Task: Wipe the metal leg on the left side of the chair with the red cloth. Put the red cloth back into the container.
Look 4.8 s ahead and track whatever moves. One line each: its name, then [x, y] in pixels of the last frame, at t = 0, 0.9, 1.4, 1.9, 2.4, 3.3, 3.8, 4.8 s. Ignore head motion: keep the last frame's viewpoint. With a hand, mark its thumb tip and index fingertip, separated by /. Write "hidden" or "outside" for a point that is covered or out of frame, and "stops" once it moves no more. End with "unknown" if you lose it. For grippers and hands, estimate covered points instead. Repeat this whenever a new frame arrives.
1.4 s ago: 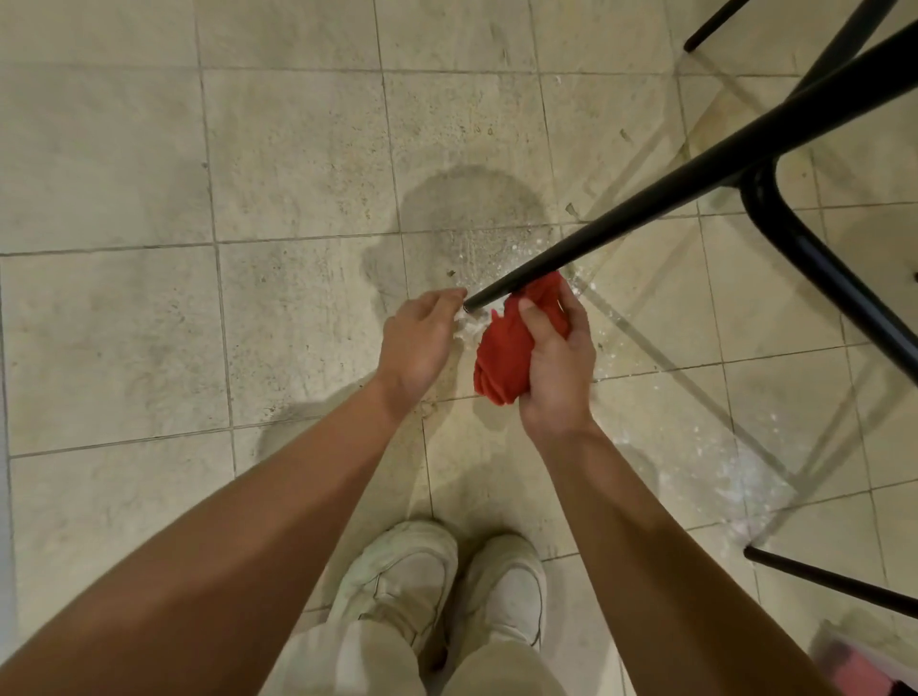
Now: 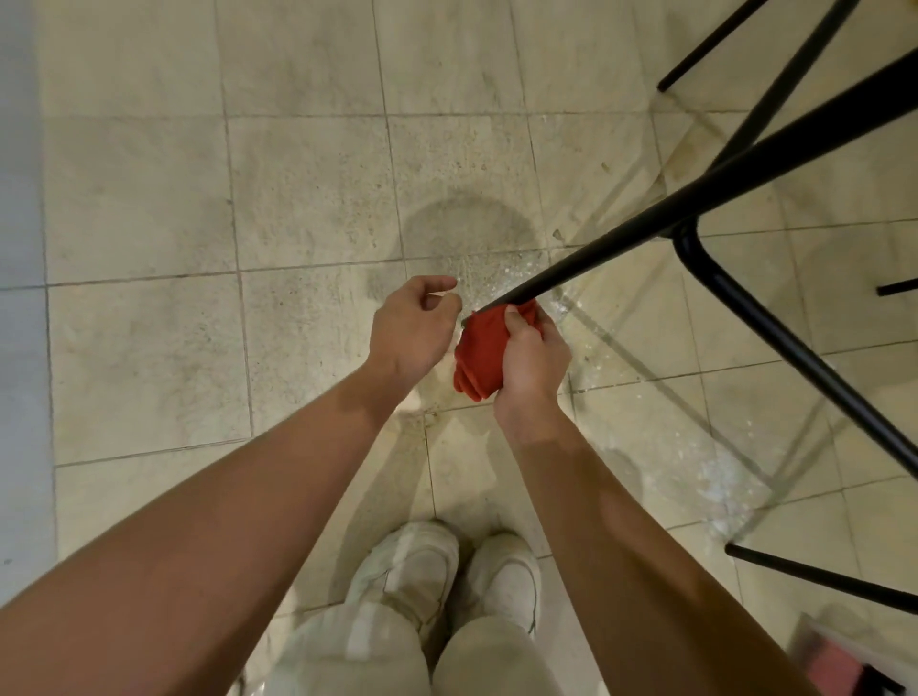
red cloth: [486, 350] [570, 328] [585, 365] [862, 538] outside outside outside outside
left hand: [450, 291]/[456, 275] [515, 238]/[525, 217] [586, 253]/[586, 238] outside/[876, 415] outside outside outside outside
right hand: [503, 310]/[504, 298] [610, 264]/[634, 241] [592, 291]/[606, 259] [800, 585]/[885, 372] outside outside outside outside

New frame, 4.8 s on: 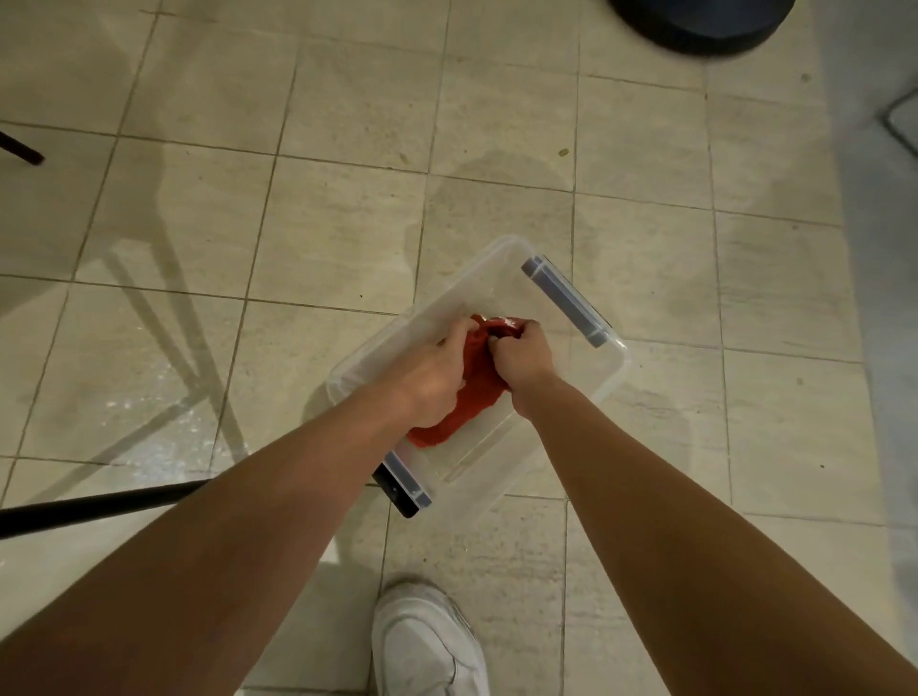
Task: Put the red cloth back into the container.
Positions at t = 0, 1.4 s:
left hand: [463, 377]/[476, 318] [450, 368]/[452, 344]
right hand: [495, 340]/[502, 326] [484, 362]/[475, 317]

